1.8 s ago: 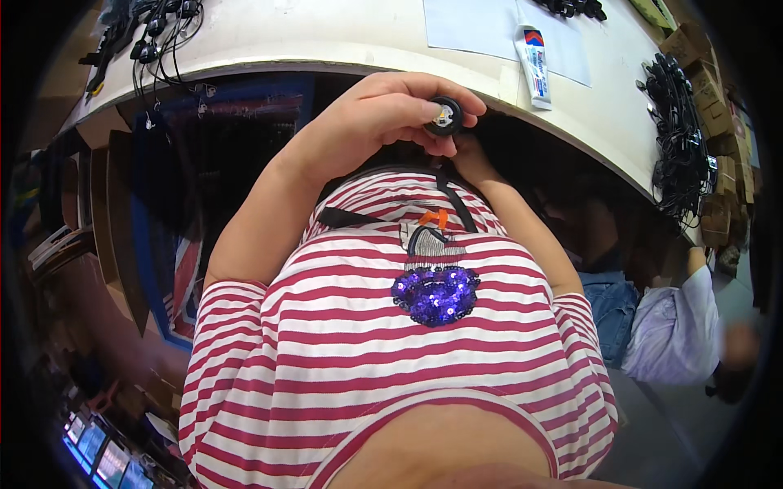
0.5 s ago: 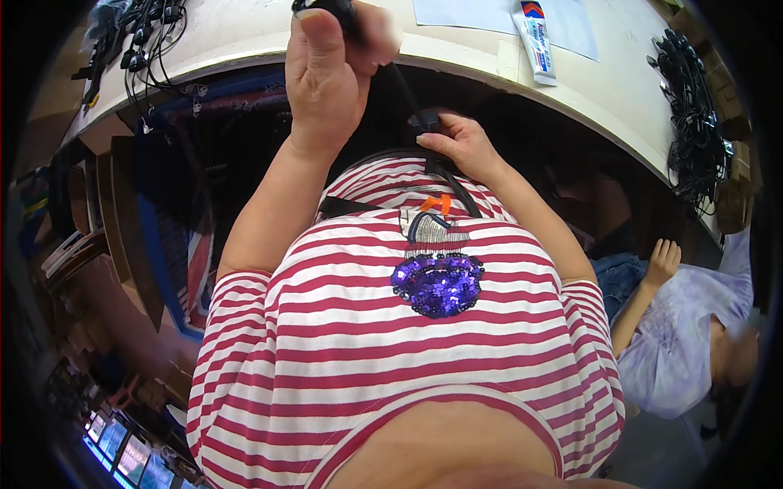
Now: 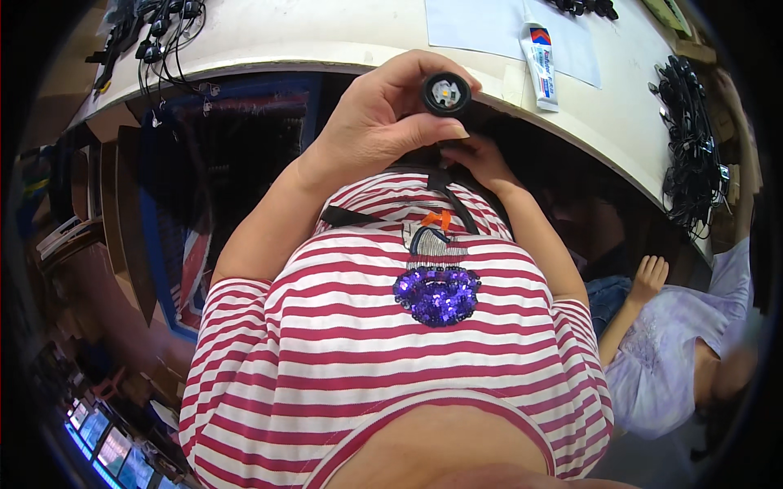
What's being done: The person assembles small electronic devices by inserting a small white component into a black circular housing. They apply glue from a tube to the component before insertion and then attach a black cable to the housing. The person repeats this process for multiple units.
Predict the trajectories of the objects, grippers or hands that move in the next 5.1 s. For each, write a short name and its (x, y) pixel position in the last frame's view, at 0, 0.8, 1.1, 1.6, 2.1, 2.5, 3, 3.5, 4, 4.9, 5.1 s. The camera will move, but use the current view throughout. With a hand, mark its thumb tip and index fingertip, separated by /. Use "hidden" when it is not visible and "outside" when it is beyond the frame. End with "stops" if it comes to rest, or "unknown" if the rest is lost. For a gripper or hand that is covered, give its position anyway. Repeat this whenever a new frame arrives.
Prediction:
black gooseneck clip lamp with cable: (445, 97) (445, 130) (454, 101) (343, 49) (341, 87) (330, 67) (354, 52) (421, 52) (419, 62) stops
small clear lens: hidden hidden hidden hidden hidden hidden hidden (429, 35) (423, 55) stops
left hand: (460, 129)/(471, 86) (443, 133)/(469, 131) (449, 125)/(477, 94) (344, 63)/(370, 36) (322, 94)/(356, 65) (316, 89)/(355, 53) (346, 61)/(384, 47) (423, 63)/(443, 63) (424, 74)/(432, 67) (420, 83)/(441, 72) (421, 82)/(441, 71)
right hand: (445, 152)/(440, 144) (448, 146)/(450, 149) (438, 143)/(439, 147) (457, 120)/(457, 115) outside outside (394, 19)/(398, 16) (447, 43)/(433, 24) (543, 1)/outside (591, 54)/(593, 45) (582, 58)/(587, 48)

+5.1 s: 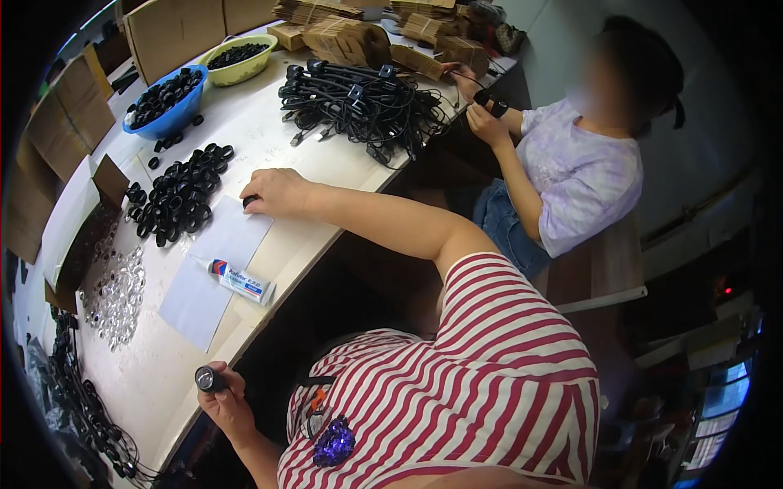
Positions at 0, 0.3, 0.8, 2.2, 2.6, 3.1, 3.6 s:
black gooseneck clip lamp with cable: (212, 380) (221, 365) (254, 348) (254, 353) (243, 363) (237, 359) (208, 396)
small clear lens: (206, 378) (218, 362) (254, 335) hidden hidden hidden hidden
black plastic ring cap: (251, 202) (231, 212) (247, 339) (258, 331) (244, 342) (234, 350) (129, 418)
left hand: (219, 396)/(222, 364) (235, 371)/(236, 356) (270, 359)/(264, 346) (273, 358)/(262, 345) (262, 363)/(250, 351) (244, 365)/(242, 355) (144, 429)/(145, 398)
right hand: (250, 216)/(246, 201) (238, 227)/(232, 209) (264, 347)/(228, 342) (265, 351)/(244, 327) (250, 370)/(236, 340) (249, 378)/(240, 339) (274, 402)/(270, 383)

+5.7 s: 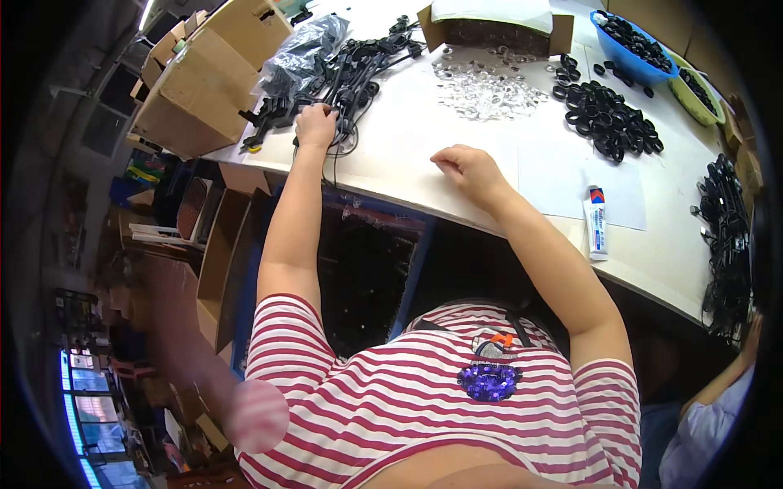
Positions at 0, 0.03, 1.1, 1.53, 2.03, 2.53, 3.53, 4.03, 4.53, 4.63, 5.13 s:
black gooseneck clip lamp with cable: hidden hidden hidden (291, 54) (352, 148) (429, 267) (468, 243) (468, 238) (511, 279) (505, 291) (499, 290)
right hand: (441, 163)/(436, 160) (441, 165)/(436, 162) (428, 166)/(422, 161) (456, 143)/(452, 133) (401, 122)/(383, 145) (531, 309)/(495, 299) (504, 299)/(506, 294) (520, 301)/(523, 297) (526, 291)/(528, 271) (513, 291)/(511, 279) (503, 286)/(499, 280)

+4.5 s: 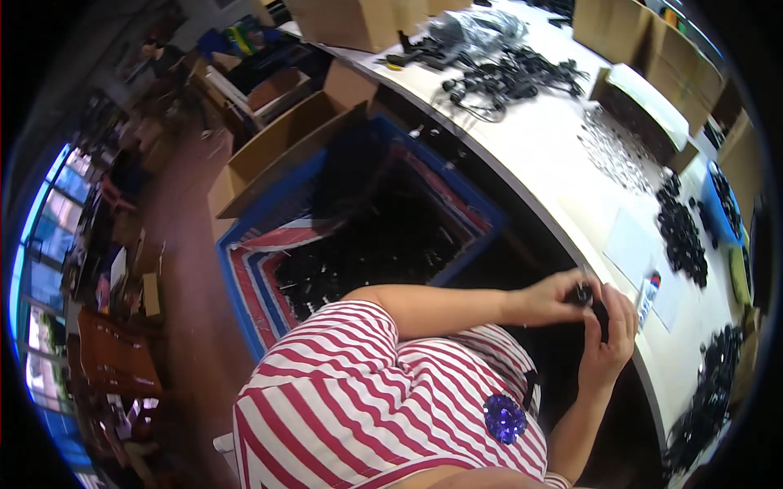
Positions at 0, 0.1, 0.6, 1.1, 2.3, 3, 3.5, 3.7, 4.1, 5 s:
black gooseneck clip lamp with cable: (584, 296) (572, 305) (555, 307) (562, 321) (607, 228) (517, 38) (588, 129) (578, 114) (550, 112) (494, 130)
left hand: (589, 313)/(597, 295) (583, 329)/(593, 314) (545, 324)/(561, 304) (553, 287)/(555, 285) (568, 270)/(576, 277) (522, 44)/(536, 51) (534, 106)/(557, 95) (548, 82)/(560, 75) (536, 90)/(550, 83) (499, 131)/(521, 120)
right hand: (592, 311)/(603, 295) (581, 306)/(587, 294) (568, 301)/(565, 296) (559, 315)/(554, 313) (694, 220)/(669, 199) (585, 112)/(572, 111) (568, 124)/(559, 125) (558, 126)/(552, 130) (537, 137)/(533, 146) (510, 117)/(507, 121)

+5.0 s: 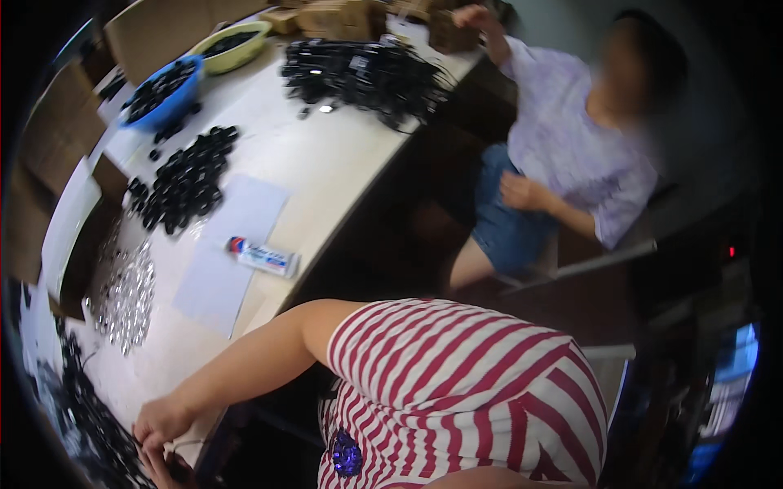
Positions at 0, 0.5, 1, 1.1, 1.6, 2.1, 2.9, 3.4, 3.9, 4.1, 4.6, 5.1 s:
black gooseneck clip lamp with cable: (171, 462) (152, 462) (126, 460) (121, 446) (40, 365) hidden hidden hidden hidden hidden hidden hidden
left hand: (169, 455)/(146, 434) (129, 434)/(111, 409) (164, 461)/(144, 445) (177, 452)/(145, 438) (37, 353)/(39, 346) (53, 339)/(46, 331) (71, 267)/(67, 265) (66, 308)/(64, 307) unknown
right hand: (152, 451)/(155, 447) (188, 466)/(178, 452) (152, 427)/(151, 428) (124, 444)/(125, 444) (168, 404)/(153, 401) (194, 444)/(186, 440) (167, 416)/(165, 410) (193, 422)/(183, 423) (181, 413)/(174, 417) (178, 409)/(172, 414) stops

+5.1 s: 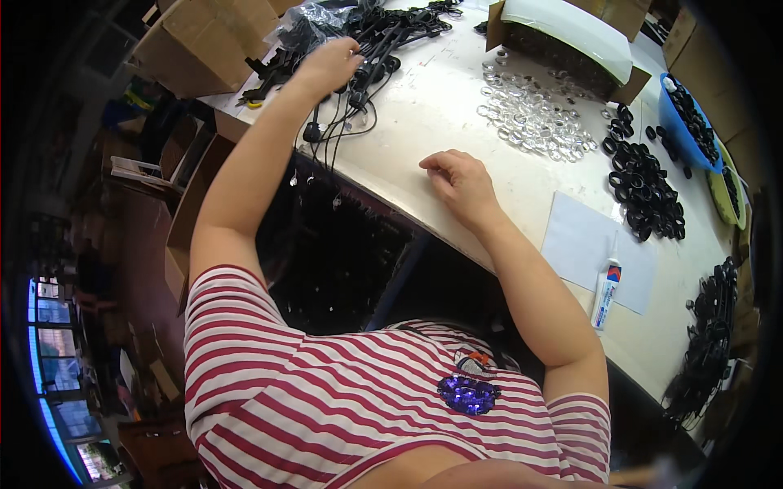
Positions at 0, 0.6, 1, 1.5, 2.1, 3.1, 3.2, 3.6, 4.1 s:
black gooseneck clip lamp with cable: hidden (323, 21) (225, 43) (534, 272) (299, 271) (471, 347) (470, 327) (427, 266) (426, 312)
left hand: (361, 59)/(355, 50) (326, 9)/(337, 17) (202, 27)/outside (372, 180)/(398, 153) (322, 281)/(338, 265) (400, 328)/(454, 305) (380, 317)/(436, 291) (308, 236)/(358, 205) (425, 269)/(456, 277)
right hand: (437, 173)/(428, 168) (434, 172)/(425, 168) (425, 177)/(417, 163) (493, 159)/(435, 167) (620, 405)/(622, 388) (475, 369)/(495, 338) (491, 351)/(498, 337) (485, 336)/(483, 329) (486, 346)/(486, 340)

